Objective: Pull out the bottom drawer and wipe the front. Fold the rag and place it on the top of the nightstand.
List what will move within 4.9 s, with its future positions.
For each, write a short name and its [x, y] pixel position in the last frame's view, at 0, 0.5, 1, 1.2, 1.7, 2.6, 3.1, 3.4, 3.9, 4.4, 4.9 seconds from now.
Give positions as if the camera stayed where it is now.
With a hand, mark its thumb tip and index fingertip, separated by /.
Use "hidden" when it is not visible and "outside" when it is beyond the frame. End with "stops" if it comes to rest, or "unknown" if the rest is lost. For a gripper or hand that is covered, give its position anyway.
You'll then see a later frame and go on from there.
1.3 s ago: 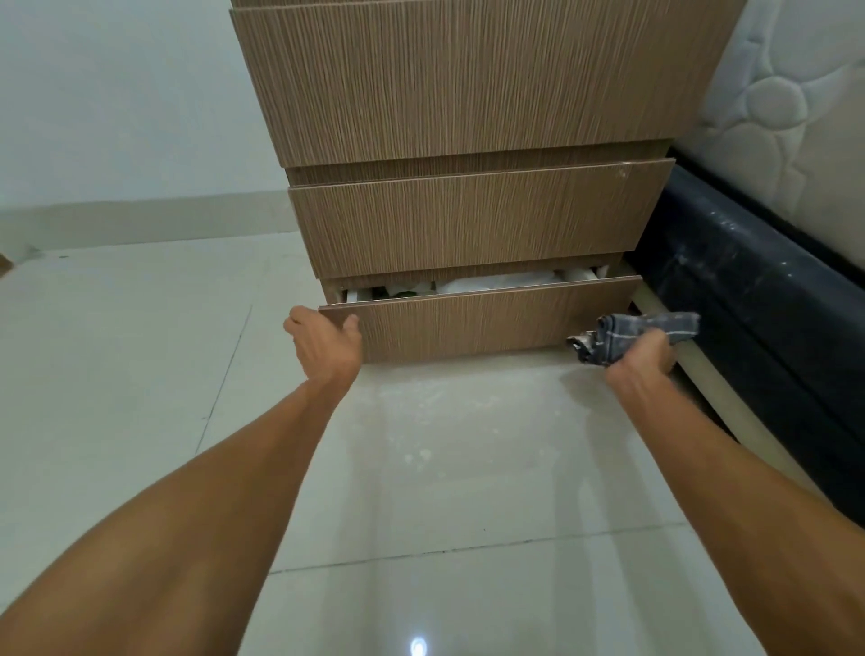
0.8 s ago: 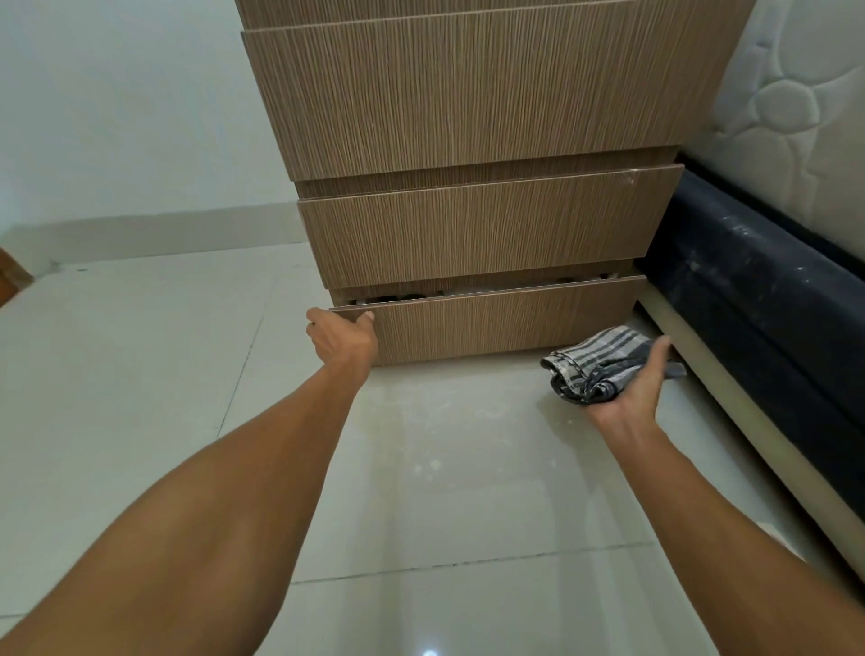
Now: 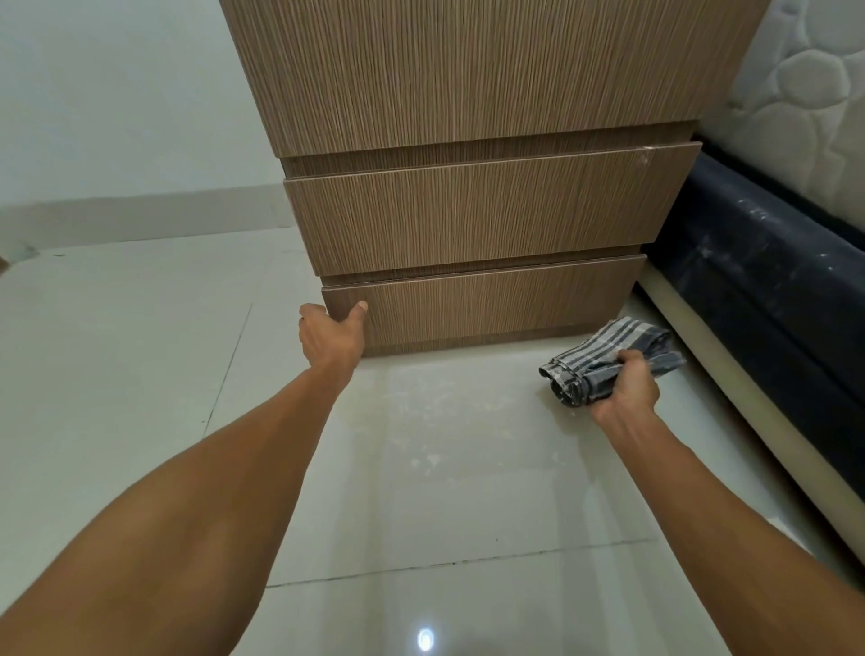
gray plaid rag: [604, 360] [561, 327] [412, 344] [381, 347] [368, 359] [590, 331] [600, 364] [566, 371] hidden hidden outside
left hand: [361, 301]/[326, 312] [350, 290]/[326, 300] [350, 289]/[327, 300] [351, 288]/[327, 300] [345, 290]/[323, 302] [356, 303]/[327, 314] [459, 365]/[462, 395] [435, 332]/[451, 375] unknown
right hand: [606, 356]/[610, 355] [564, 319]/[564, 318] [452, 313]/[419, 314] [417, 320]/[375, 326] [409, 329]/[371, 332] [601, 328]/[592, 323] [632, 361]/[605, 350] [606, 344]/[563, 349] unknown

